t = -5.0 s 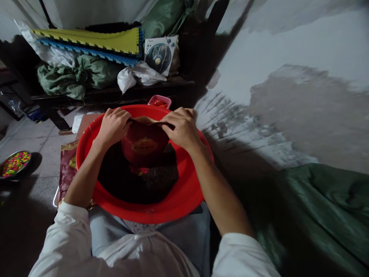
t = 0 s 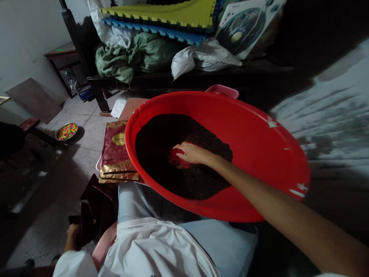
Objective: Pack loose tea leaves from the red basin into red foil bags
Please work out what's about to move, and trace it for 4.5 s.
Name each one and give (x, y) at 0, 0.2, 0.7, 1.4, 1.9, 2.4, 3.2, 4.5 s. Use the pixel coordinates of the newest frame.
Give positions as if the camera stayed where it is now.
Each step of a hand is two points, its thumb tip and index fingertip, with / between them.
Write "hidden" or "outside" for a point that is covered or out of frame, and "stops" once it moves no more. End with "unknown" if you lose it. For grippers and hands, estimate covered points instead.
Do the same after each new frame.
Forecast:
red foil bag: (115, 145) (115, 145) (115, 142) (107, 105) (191, 97) (185, 110) (187, 104) (188, 112)
left hand: (87, 220)/(84, 222) (69, 196)/(68, 194) (116, 157)/(116, 154) (99, 105)/(99, 108) (199, 115)/(197, 119) (201, 136)/(189, 133) (189, 115)/(183, 118) (213, 139)/(207, 141)
right hand: (177, 153)/(173, 149) (176, 155)/(172, 151) (175, 156)/(170, 151) (175, 144)/(171, 138) (205, 113)/(190, 111) (195, 122)/(202, 135) (205, 123)/(205, 131) unknown

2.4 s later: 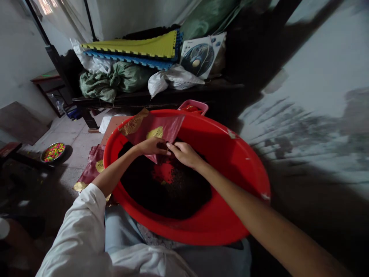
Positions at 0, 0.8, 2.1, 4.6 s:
red foil bag: (155, 132) (157, 127) (156, 135) (163, 117)
left hand: (173, 155)/(164, 151) (160, 136)/(156, 138) (182, 159)/(179, 159) (142, 130)/(149, 116)
right hand: (166, 143)/(175, 153) (176, 141)/(179, 148) unknown

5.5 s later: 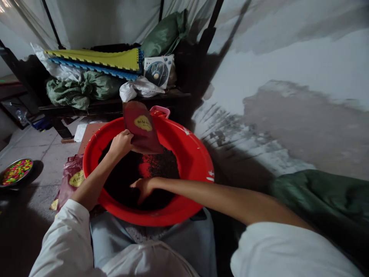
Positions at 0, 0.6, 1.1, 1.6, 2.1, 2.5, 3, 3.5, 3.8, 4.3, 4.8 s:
red foil bag: (141, 128) (150, 157) (149, 149) (148, 140) (151, 143) (147, 152) (146, 134) (147, 124) (144, 118) (134, 124) (149, 117)
left hand: (129, 143)/(133, 138) (146, 167)/(157, 159) unknown
right hand: (141, 212)/(129, 193) (165, 202)/(155, 190) (156, 161)/(155, 150) (156, 145)/(157, 135) (163, 142)/(162, 138) (154, 140)/(153, 130) (157, 133)/(151, 122) (158, 134)/(155, 118) (163, 133)/(159, 120) (147, 147)/(144, 133) (164, 146)/(161, 134)

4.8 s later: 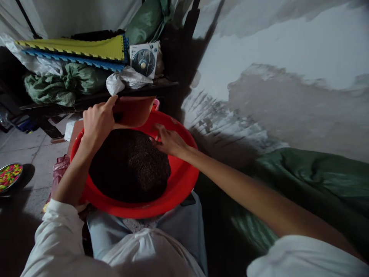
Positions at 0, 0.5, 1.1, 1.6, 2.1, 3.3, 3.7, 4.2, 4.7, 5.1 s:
red foil bag: (133, 112) (143, 144) (144, 143) (145, 141) (130, 134) (136, 136) (138, 137) (141, 140) (134, 137) (134, 137)
left hand: (111, 110)/(117, 99) (131, 137)/(141, 129) (135, 135)/(137, 129) (136, 135)/(135, 133) (122, 123)/(126, 121) (122, 124)/(125, 122) (122, 126)/(127, 123) (127, 131)/(133, 127) (126, 129)/(131, 124) (120, 124)/(124, 121)
right hand: (151, 140)/(148, 127) (130, 178)/(126, 158) (151, 182)/(142, 175) (166, 125)/(173, 123) (132, 137)/(124, 126) (126, 202)/(119, 190) (151, 198)/(142, 181) (152, 181)/(143, 175) (134, 146)/(128, 133) (141, 179)/(143, 171)

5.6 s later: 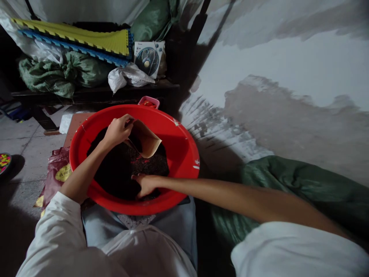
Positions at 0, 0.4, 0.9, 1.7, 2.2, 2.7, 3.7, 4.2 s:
red foil bag: (143, 138) (142, 138) (136, 139) (141, 136) (141, 136) (142, 138) (135, 138) (132, 139)
right hand: (139, 204)/(131, 180) (137, 183)/(125, 174) (134, 137)/(132, 126) (96, 181)/(93, 170) (136, 199)/(128, 189) (144, 182)/(135, 178) (150, 170)/(155, 168) (149, 137)/(149, 129)

